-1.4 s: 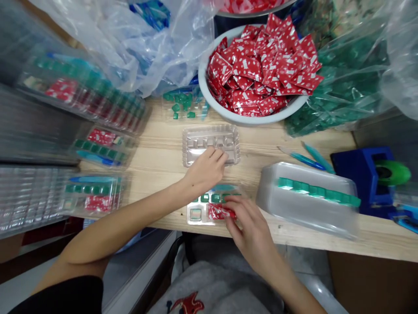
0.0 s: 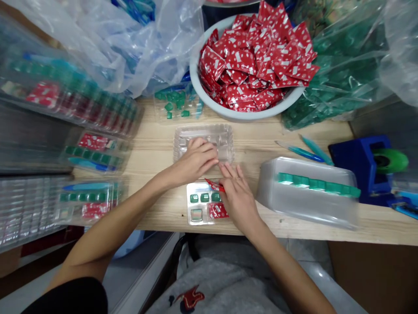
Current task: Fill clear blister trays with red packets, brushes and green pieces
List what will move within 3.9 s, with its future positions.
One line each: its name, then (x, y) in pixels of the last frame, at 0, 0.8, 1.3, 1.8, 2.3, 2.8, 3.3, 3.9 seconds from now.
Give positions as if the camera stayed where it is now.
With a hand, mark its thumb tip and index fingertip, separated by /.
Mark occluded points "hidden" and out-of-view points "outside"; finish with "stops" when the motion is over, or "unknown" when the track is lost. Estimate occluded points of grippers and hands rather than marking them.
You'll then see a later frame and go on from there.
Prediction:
red patterned packet: (216, 186) (265, 171) (246, 208) (230, 212) (220, 215) (223, 214) stops
clear blister tray: (204, 147) (199, 184) (218, 204) stops
teal brush pen: (316, 149) (316, 149) (316, 149) (316, 149) (316, 149) (307, 142) (221, 189) (218, 188)
left hand: (219, 159)/(216, 164) (152, 239)/(144, 198) (189, 224)/(188, 206) (192, 218)/(177, 195) (192, 216)/(188, 192) (178, 213)/(176, 197) (197, 205)/(200, 195) (197, 198)/(198, 189)
right hand: (222, 184)/(215, 186) (238, 182)/(233, 161) (243, 215)/(243, 186) (237, 216)/(222, 194) (223, 232)/(223, 226) (298, 131)/(312, 136) (223, 199)/(221, 200) (247, 203)/(235, 182)

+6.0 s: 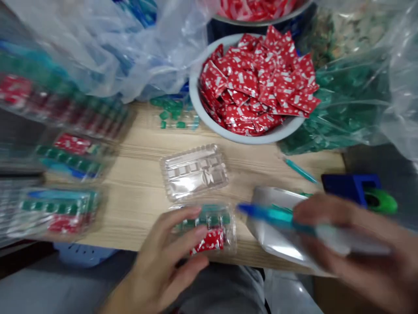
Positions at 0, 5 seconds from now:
blue and teal brush pen: (276, 216) (194, 216)
left hand: (188, 260)/(194, 237) (150, 215)/(159, 208)
right hand: (291, 223)/(290, 217) (373, 53)/(382, 73)

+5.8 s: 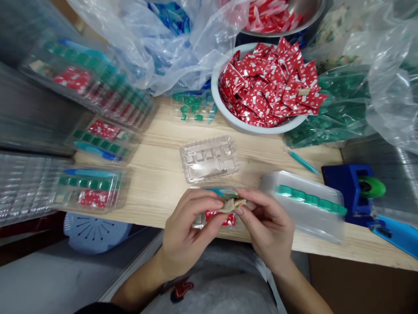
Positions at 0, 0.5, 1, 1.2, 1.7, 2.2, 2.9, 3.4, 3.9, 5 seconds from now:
bunch of small beige and green pieces: (232, 205) (237, 204) (226, 203) (225, 204) (216, 204) (213, 198) (217, 200) (207, 210) (186, 217) (193, 218)
left hand: (221, 213)/(222, 206) (215, 196)/(209, 196) (224, 207)/(219, 202) (220, 205)/(217, 202) (210, 202)/(208, 202) (204, 195)/(205, 194) (206, 207)/(206, 201) (203, 220)/(201, 211) (180, 216)/(180, 212) (185, 231)/(196, 233)
right hand: (232, 208)/(241, 193) (240, 205)/(245, 196) (230, 207)/(232, 201) (231, 209)/(234, 202) (222, 207)/(222, 203) (216, 206)/(221, 201) (223, 203)/(228, 198) (210, 215)/(211, 208) (203, 221)/(197, 218) (220, 205)/(220, 203)

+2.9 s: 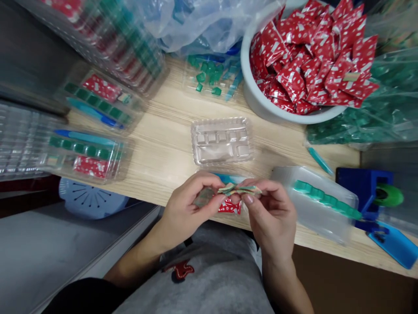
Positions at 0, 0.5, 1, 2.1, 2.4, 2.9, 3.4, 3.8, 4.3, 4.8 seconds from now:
bunch of small beige and green pieces: (237, 189) (226, 199) (196, 201) (200, 202) stops
left hand: (221, 194)/(224, 188) (221, 208)/(222, 199) (190, 199)/(190, 195) (192, 215)/(203, 218) (193, 214)/(200, 210) (195, 207)/(206, 203) (186, 204)/(190, 199) (181, 201)/(185, 194) unknown
right hand: (246, 194)/(256, 189) (227, 204)/(233, 198) (215, 208)/(210, 205) (232, 193)/(234, 192) (232, 194)/(234, 192) (232, 194)/(234, 192) (203, 199)/(202, 201) (227, 193)/(226, 185) unknown

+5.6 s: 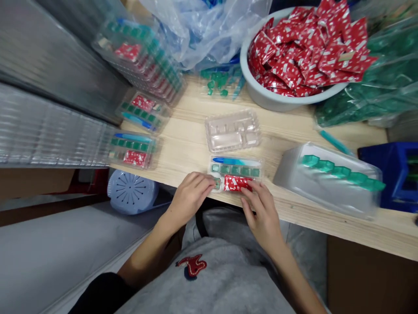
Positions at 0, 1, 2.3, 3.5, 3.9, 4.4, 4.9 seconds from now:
clear blister tray with green pieces: (337, 179) (328, 183) (324, 182) (239, 179) (235, 176) stops
left hand: (215, 187)/(218, 188) (336, 208)/(324, 207) (344, 213)/(334, 215) (204, 184)/(207, 177) (207, 173)/(211, 166) (245, 147)/(244, 149) (248, 134)/(246, 139)
right hand: (244, 200)/(238, 188) (331, 214)/(388, 197) (332, 214)/(382, 197) (267, 187)/(265, 172) (260, 188)/(259, 169) (290, 154)/(293, 130) (249, 141)/(265, 117)

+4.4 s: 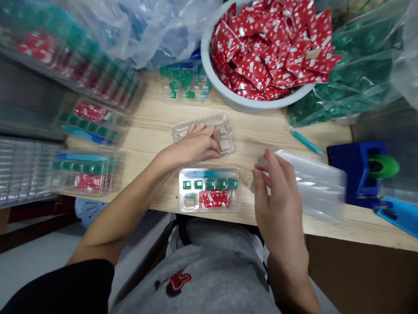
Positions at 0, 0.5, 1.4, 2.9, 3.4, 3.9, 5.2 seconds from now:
clear blister tray: (204, 138) (202, 133) (207, 191) (223, 194) (219, 197) (216, 194) (216, 194)
handful of green plastic pieces: hidden hidden hidden hidden outside (404, 213) (344, 237)
left hand: (218, 155)/(218, 157) (217, 143)/(217, 148) (185, 220)/(173, 200) (226, 187)/(243, 184) (241, 189)/(256, 188) (330, 189)/(360, 179) (303, 223)/(318, 215)
right hand: (256, 172)/(259, 143) (219, 150)/(235, 121) (231, 194)/(239, 169) unknown

